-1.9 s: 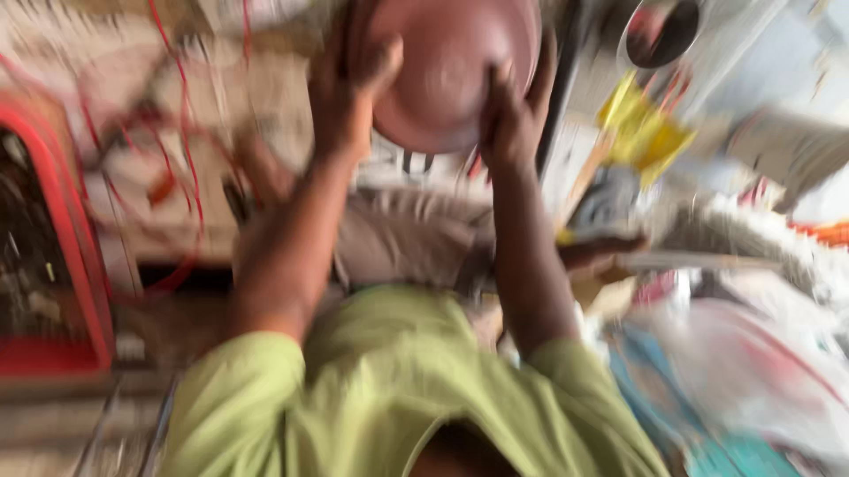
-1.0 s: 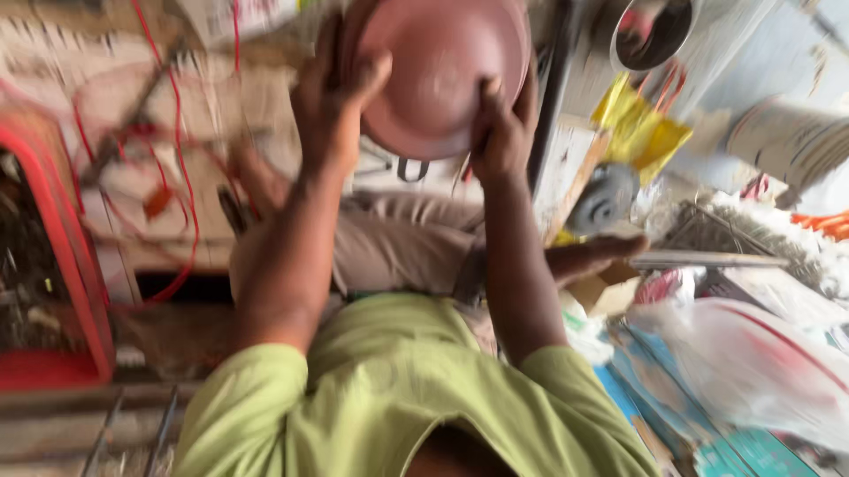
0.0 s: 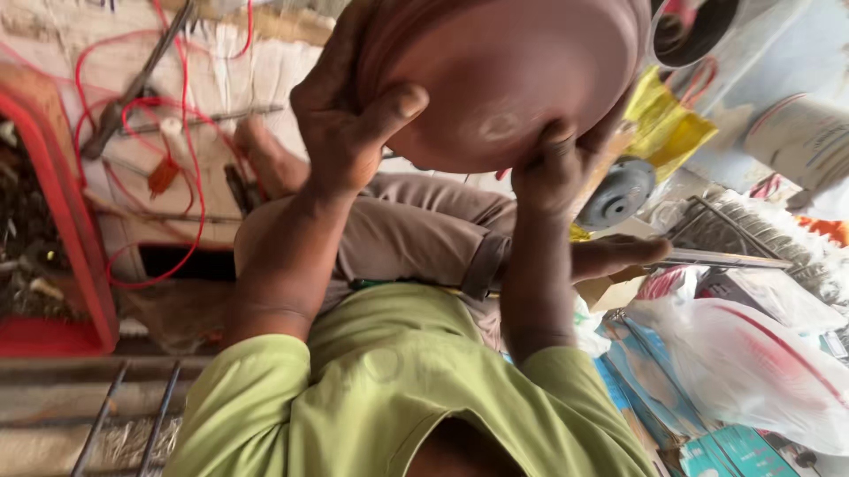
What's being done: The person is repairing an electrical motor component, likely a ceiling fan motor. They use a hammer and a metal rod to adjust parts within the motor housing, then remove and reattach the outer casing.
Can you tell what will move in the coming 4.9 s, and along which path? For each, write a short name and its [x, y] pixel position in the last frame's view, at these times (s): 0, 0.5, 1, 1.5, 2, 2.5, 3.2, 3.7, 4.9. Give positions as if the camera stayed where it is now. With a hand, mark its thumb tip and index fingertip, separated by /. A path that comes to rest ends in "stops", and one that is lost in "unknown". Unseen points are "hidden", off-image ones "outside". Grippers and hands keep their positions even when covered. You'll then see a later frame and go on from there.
maroon fan motor housing with copper stator: [501, 77] [463, 47] [449, 59] [455, 63] [458, 59] [450, 56] [430, 108] [415, 171] [426, 163]
maroon motor cover with grey interior: hidden hidden hidden hidden hidden hidden [431, 44] [418, 101] [418, 128]
left hand: [407, 67]/outside [396, 46]/outside [385, 36]/outside [389, 36]/outside [394, 37]/outside [387, 38]/outside [334, 59]/[343, 25] [326, 86]/[344, 70] [444, 86]/[440, 72]
right hand: [551, 104]/[600, 49] [526, 84]/[571, 40] [514, 72]/[542, 24] [514, 74]/[548, 28] [514, 68]/[542, 24] [512, 70]/[532, 31] [552, 74]/[523, 38] [513, 93]/[490, 78] [456, 78]/[462, 74]

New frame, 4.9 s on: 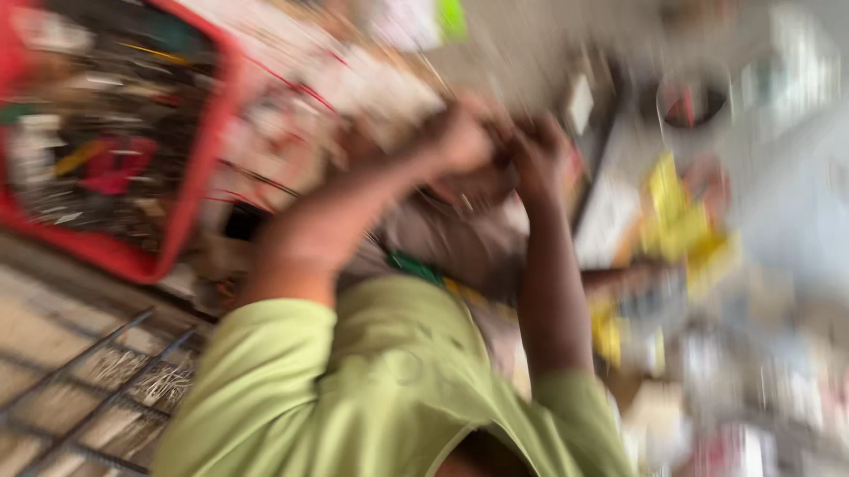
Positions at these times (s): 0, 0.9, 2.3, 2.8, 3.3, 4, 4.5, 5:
maroon fan motor housing with copper stator: [471, 196] [453, 203] [452, 211] [462, 212] [463, 212] [469, 188] [475, 167] [480, 142]
maroon motor cover with grey interior: [471, 166] [467, 160] [466, 167] [475, 166] [474, 165] [486, 142] [415, 131] [238, 115]
yellow ring insert: hidden hidden hidden hidden hidden hidden [493, 181] [487, 142]
left hand: [498, 134]/[497, 125] [482, 99]/[473, 90] [483, 102]/[476, 102] [489, 98]/[487, 102] [498, 108]/[468, 92] [475, 140]/[445, 85] unknown
right hand: [508, 129]/[513, 129] [501, 139]/[505, 124] [501, 124]/[511, 112] [497, 105]/[508, 100] [541, 115]/[545, 120] [554, 152]/[552, 139] [559, 135]/[573, 142] [510, 159]/[515, 160]

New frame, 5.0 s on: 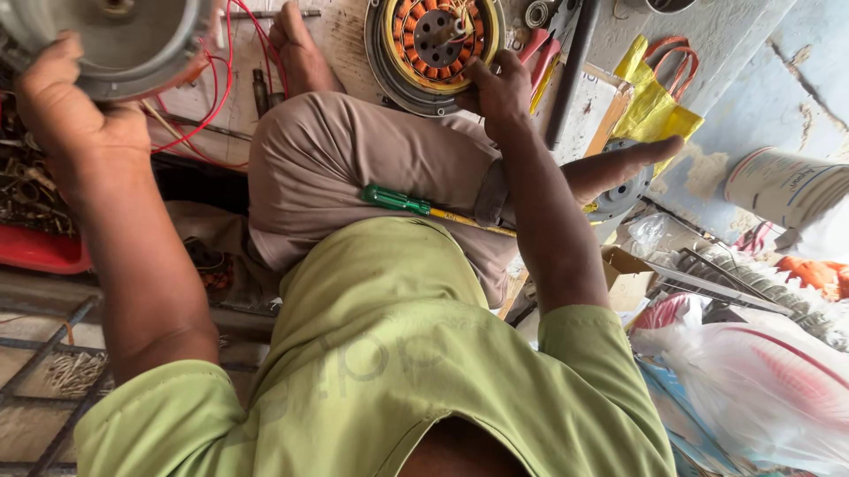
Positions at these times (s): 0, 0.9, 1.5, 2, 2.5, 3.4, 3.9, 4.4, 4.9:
maroon fan motor housing with copper stator: [435, 40] [435, 39] [435, 39] [424, 15] [419, 29] [430, 9] [444, 40] [484, 27] outside
maroon motor cover with grey interior: [117, 33] [34, 55] stops
thin metal rod: [269, 15] [269, 15] [240, 21] [219, 25] [273, 43] outside outside outside [437, 10]
left hand: [63, 42]/[51, 12] [108, 129]/[102, 125] [390, 112]/[375, 99] [292, 20]/[286, 12] [269, 45]/[270, 31] outside outside/[455, 10] [433, 33]/[437, 29] [446, 21]/outside

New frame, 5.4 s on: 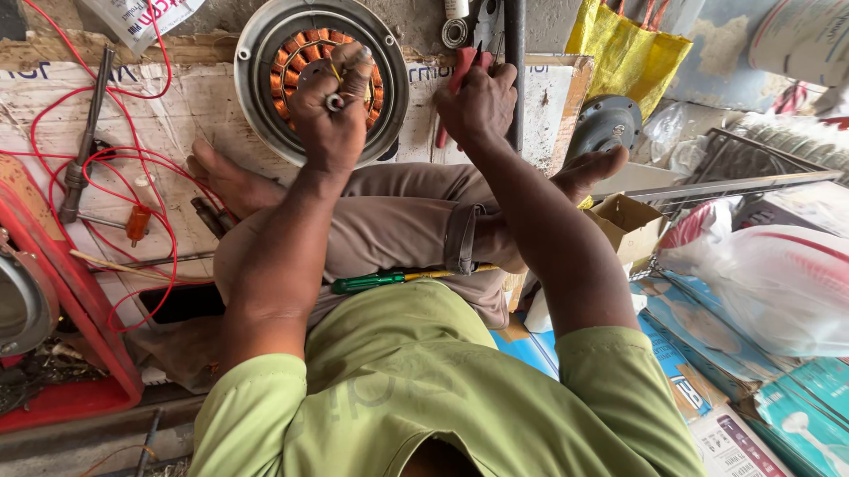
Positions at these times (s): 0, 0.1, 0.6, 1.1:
maroon fan motor housing with copper stator: [322, 82] [313, 87] [274, 119] [275, 129]
thin metal rod: [345, 69] [332, 50] [360, 53] [395, 62]
red-handled pliers: [475, 60] [476, 62] [557, 119] [526, 148]
left hand: [367, 59]/[348, 95] [347, 51]/[346, 76] [373, 66]/[355, 83] [390, 85]/[389, 66]
right hand: [448, 91]/[455, 87] [461, 85]/[481, 93] [537, 174]/[536, 123] [483, 198]/[477, 107]

